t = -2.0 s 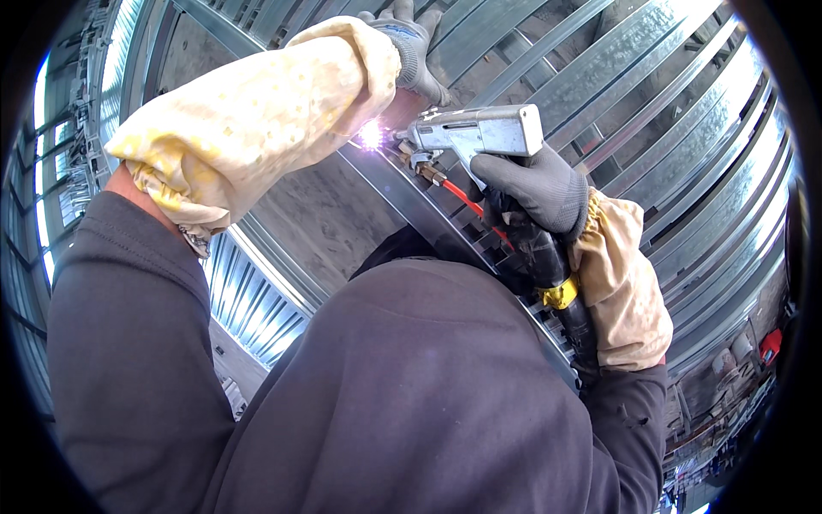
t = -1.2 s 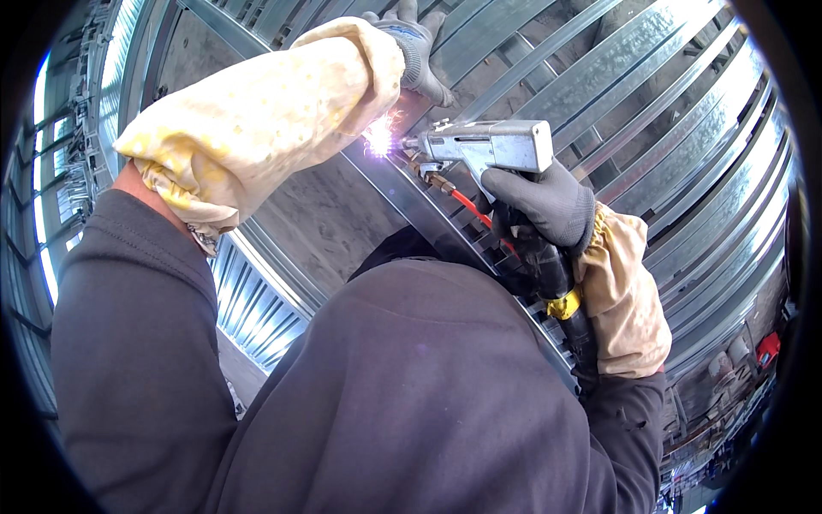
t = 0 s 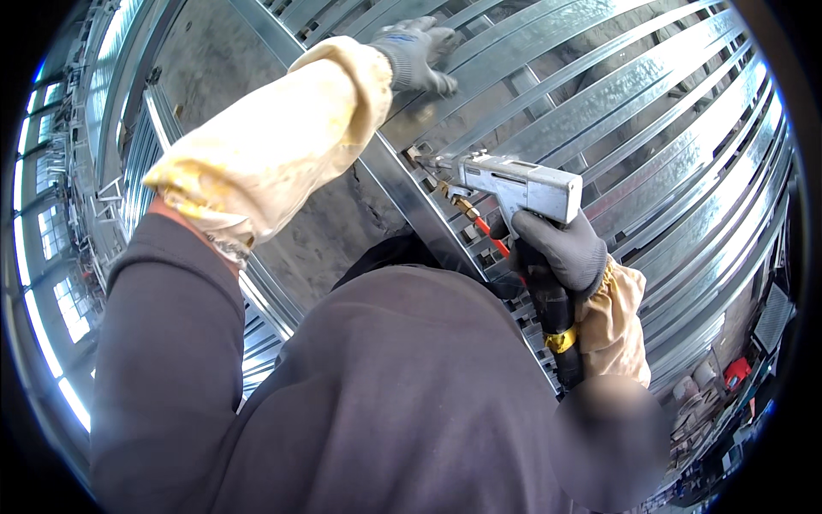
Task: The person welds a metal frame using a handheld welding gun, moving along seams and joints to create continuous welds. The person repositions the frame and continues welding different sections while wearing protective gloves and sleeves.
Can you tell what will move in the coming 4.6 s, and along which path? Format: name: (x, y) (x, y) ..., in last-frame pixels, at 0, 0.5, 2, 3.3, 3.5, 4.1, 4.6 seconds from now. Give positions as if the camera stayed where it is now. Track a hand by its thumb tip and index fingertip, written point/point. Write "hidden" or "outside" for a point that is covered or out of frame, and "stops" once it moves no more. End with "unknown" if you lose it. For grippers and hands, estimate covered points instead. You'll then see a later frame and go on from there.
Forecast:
silver handheld welding gun with cable: (520, 188) (482, 121) (474, 116) (530, 195) (526, 189) stops
left hand: (449, 81)/(445, 26) (374, 160)/(355, 147) (393, 163)/(357, 146) (470, 144)/(480, 57) stops
right hand: (516, 216)/(504, 198) (478, 145)/(469, 143) (476, 134)/(467, 150) (525, 221)/(509, 205) (523, 214)/(507, 203) stops

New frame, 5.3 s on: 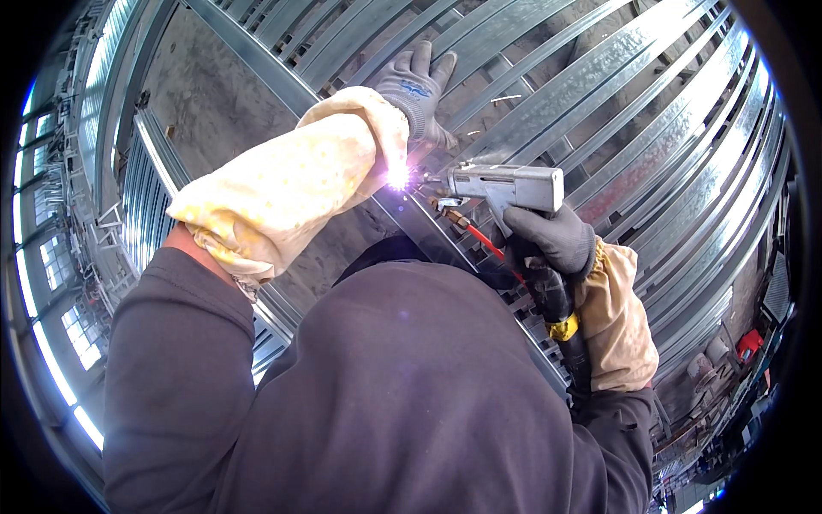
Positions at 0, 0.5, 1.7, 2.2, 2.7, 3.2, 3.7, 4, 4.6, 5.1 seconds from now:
silver handheld welding gun with cable: (510, 188) (529, 203) hidden hidden hidden (700, 333) (583, 226) (541, 209) (530, 203) (530, 205)
right hand: (508, 212)/(495, 211) (529, 226)/(514, 203) unknown

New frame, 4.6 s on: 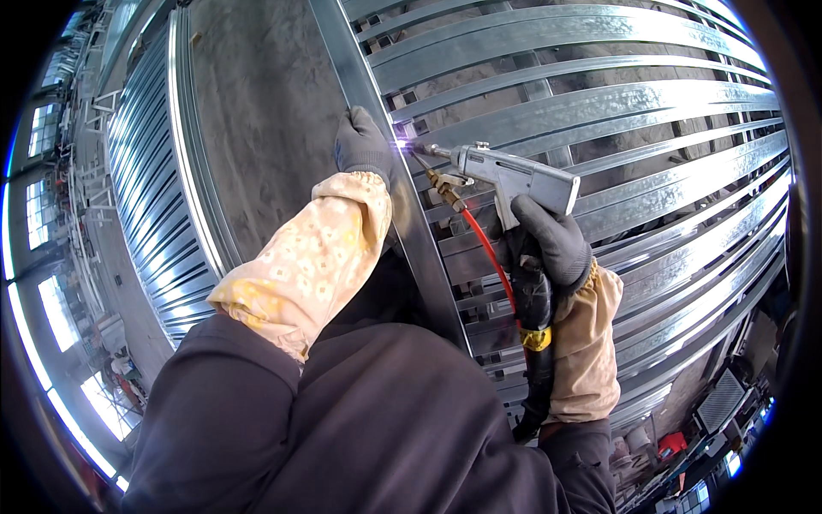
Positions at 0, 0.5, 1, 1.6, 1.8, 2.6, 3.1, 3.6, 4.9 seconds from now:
silver handheld welding gun with cable: (518, 180) (518, 182) (521, 188) (524, 198) (526, 202) (531, 213) (532, 222) (536, 230) (554, 271)
right hand: (522, 196)/(501, 207) (520, 198)/(500, 209) (522, 206)/(505, 217) (524, 222)/(505, 227) (526, 220)/(507, 226) (530, 239)/(512, 233) (531, 249)/(515, 248) (533, 252)/(516, 256) (553, 295)/(532, 286)

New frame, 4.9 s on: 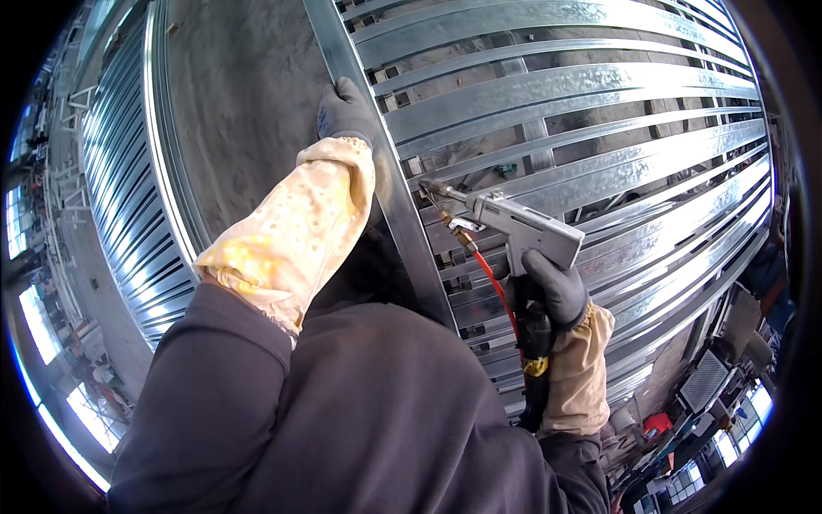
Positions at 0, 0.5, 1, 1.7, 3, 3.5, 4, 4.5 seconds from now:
silver handheld welding gun with cable: (529, 230) (522, 226) (523, 227) (524, 233) (688, 312) hidden outside outside
left hand: (341, 76)/(341, 91) (343, 77)/(341, 90) (344, 75)/(341, 88) (346, 75)/(342, 88) (345, 70)/(346, 82) (370, 52)/(356, 67) (375, 371)/(402, 369) (385, 408)/(400, 403)
right hand: (530, 252)/(509, 246) (520, 248)/(504, 237) (518, 249)/(505, 237) (523, 255)/(507, 248) (691, 359)/(669, 318) outside outside outside

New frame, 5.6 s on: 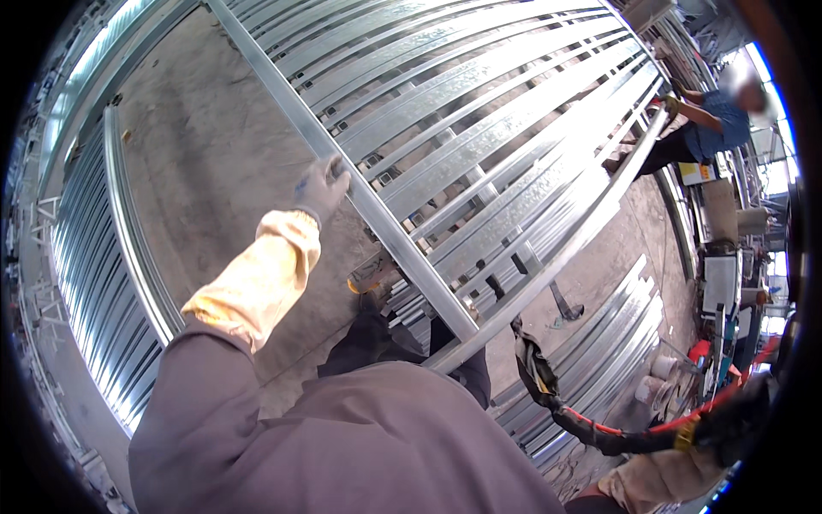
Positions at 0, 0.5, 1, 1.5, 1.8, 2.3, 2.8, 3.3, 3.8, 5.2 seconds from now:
silver handheld welding gun with cable: hidden (524, 214) (436, 138) (417, 140) (415, 141) (415, 140) (415, 142) (416, 144) (418, 147) (424, 157)
left hand: (347, 174)/(340, 159) (398, 143)/(396, 87) (395, 146)/(432, 100) (406, 135)/(433, 99) (408, 132)/(435, 99) stops

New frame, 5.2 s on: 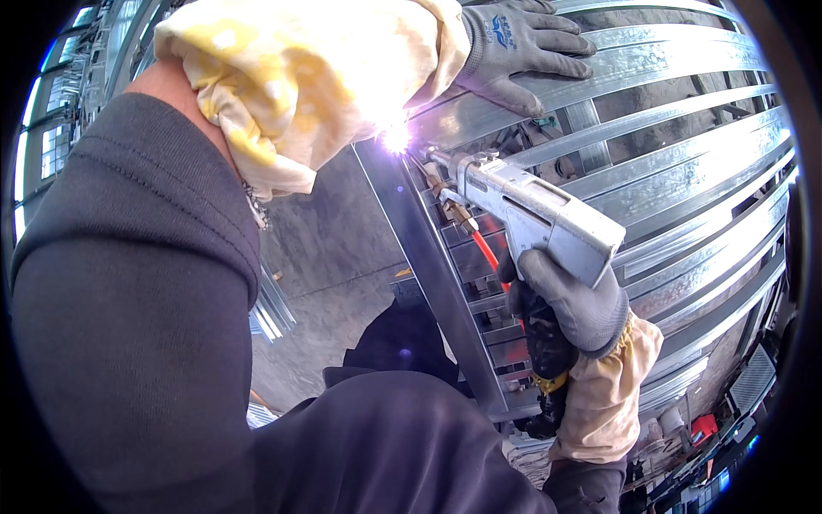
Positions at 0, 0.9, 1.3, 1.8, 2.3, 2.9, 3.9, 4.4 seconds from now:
silver handheld welding gun with cable: (536, 216) (538, 235) (539, 242) (543, 254) (546, 267) (535, 186) (526, 184) (527, 189)
right hand: (518, 257)/(511, 224) (524, 275)/(517, 242) (521, 285)/(518, 244) (522, 295)/(521, 259) (528, 313)/(525, 276) (519, 225)/(506, 200) (507, 221)/(499, 217) (508, 229)/(500, 222)

